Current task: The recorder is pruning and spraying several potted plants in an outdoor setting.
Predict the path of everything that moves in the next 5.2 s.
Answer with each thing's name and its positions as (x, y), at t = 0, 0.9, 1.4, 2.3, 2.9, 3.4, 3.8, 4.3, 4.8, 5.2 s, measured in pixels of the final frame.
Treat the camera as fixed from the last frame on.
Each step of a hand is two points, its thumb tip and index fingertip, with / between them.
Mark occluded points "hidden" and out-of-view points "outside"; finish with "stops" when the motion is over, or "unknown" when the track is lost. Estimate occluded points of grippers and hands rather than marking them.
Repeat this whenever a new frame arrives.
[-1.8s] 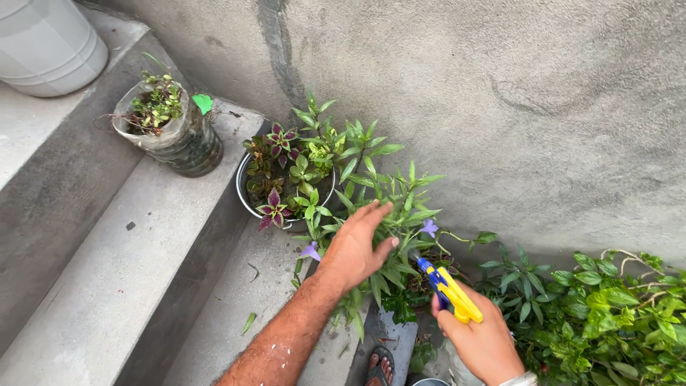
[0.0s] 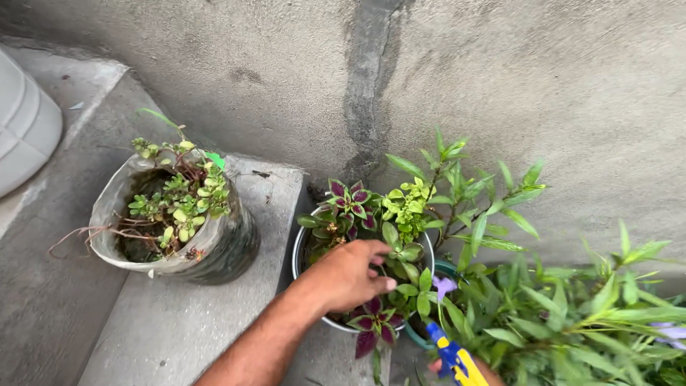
clear spray bottle with yellow and blue trigger head: (461, 365) (500, 352) (491, 314) (448, 312) (452, 305) (441, 329) (448, 328) (448, 348) (397, 338) (390, 357)
left hand: (390, 283)/(384, 250) (302, 264)/(313, 236) (309, 294)/(314, 262) unknown
right hand: (454, 374)/(435, 365) (474, 376)/(456, 322) (471, 333)/(450, 289) (443, 325)/(448, 296) (440, 312)/(455, 266) (441, 348)/(457, 305) (437, 344)/(440, 302) (430, 367)/(430, 318) (379, 349)/(388, 314) (370, 365)/(382, 322)

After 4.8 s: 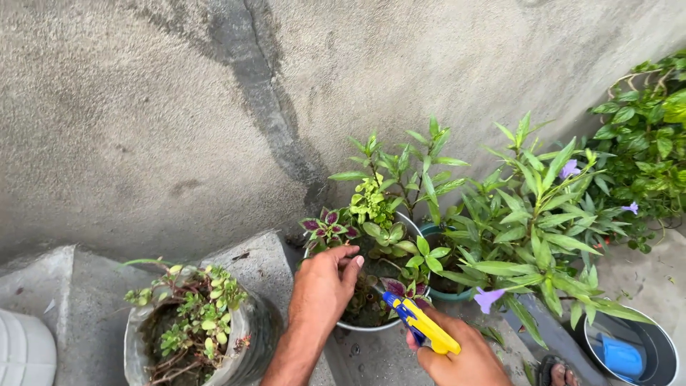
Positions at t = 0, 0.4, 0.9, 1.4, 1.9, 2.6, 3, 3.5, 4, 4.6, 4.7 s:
clear spray bottle with yellow and blue trigger head: (427, 330) (434, 350) (408, 310) (379, 299) (318, 342) (307, 349) (333, 345) (335, 330) (336, 312) (293, 338) (272, 339)
left hand: (358, 262)/(356, 248) (352, 245)/(349, 234) (374, 247)/(373, 235) outside/(371, 300) (326, 343)/(318, 252) (334, 374)/(339, 318) (352, 367)/(345, 324) (353, 329)/(335, 321) (356, 307)/(327, 297) (326, 335)/(302, 317) (313, 335)/(303, 322)
right hand: (420, 351)/(407, 316) (423, 369)/(408, 326) (399, 321)/(402, 305) (365, 306)/(385, 270) (303, 354)/(357, 255) (391, 315)/(387, 297) (392, 305)/(390, 276) (390, 293)/(390, 258) (388, 268)/(386, 251) (390, 317)/(390, 315) (385, 320)/(384, 315)

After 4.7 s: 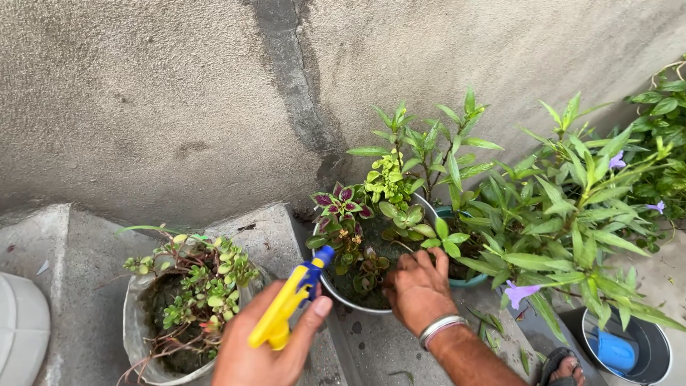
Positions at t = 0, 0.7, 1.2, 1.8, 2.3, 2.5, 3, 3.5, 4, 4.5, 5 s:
clear spray bottle with yellow and blue trigger head: (285, 311) (252, 348) (238, 374) stops
left hand: (324, 307)/(311, 293) (278, 367)/(262, 317) (197, 381)/(215, 352) (434, 367)/(425, 343) (415, 256)/(403, 248) (420, 265)/(405, 251) (395, 269)/(408, 241) (423, 264)/(385, 205) (421, 228)/(405, 200) (418, 223)/(423, 215) (424, 237)/(422, 189)
right hand: (392, 293)/(391, 289) (386, 292)/(385, 283) (386, 280)/(388, 278) (477, 285)/(471, 284) (432, 252)/(437, 235) (432, 259)/(435, 232) (437, 258)/(458, 209) (433, 271)/(437, 231) (411, 290)/(417, 264) (406, 295)/(412, 262) (440, 234)/(438, 227)

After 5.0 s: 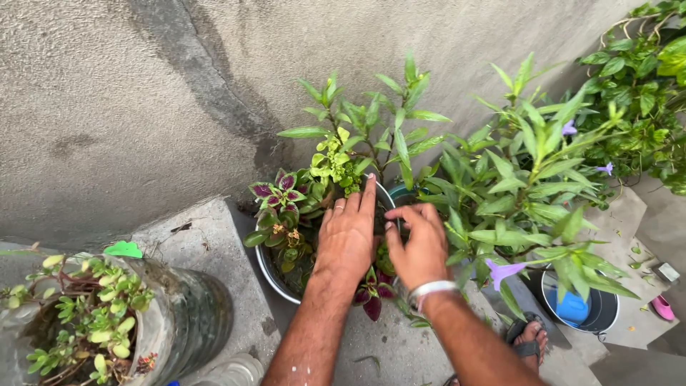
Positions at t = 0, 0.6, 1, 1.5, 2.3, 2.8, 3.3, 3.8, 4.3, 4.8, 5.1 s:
left hand: (374, 231)/(368, 178) (370, 254)/(351, 182) (371, 257)/(347, 187) (375, 257)/(354, 189) (371, 254)/(358, 203) (373, 252)/(358, 201) (373, 253)/(358, 200) (374, 253)/(358, 201) (376, 253)/(357, 199) (370, 249)/(349, 202) (349, 236)/(328, 199)
right hand: (389, 226)/(388, 219) (383, 218)/(379, 207) (382, 216)/(377, 204) (401, 216)/(402, 210) (390, 214)/(382, 207) (390, 213)/(387, 208) (385, 211)/(385, 203) (385, 212)/(385, 198) (413, 231)/(415, 224) (423, 268)/(422, 263) (409, 225)/(403, 217)

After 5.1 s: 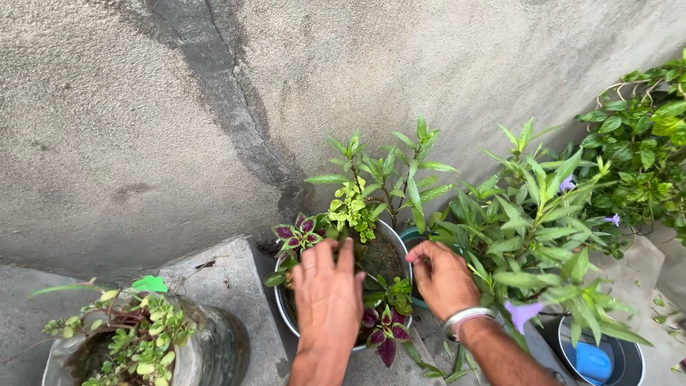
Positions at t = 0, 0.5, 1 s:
left hand: (361, 276)/(343, 241) (331, 294)/(302, 254) (344, 329)/(313, 283)
right hand: (416, 268)/(410, 260) (353, 283)/(343, 222) (358, 267)/(358, 254)

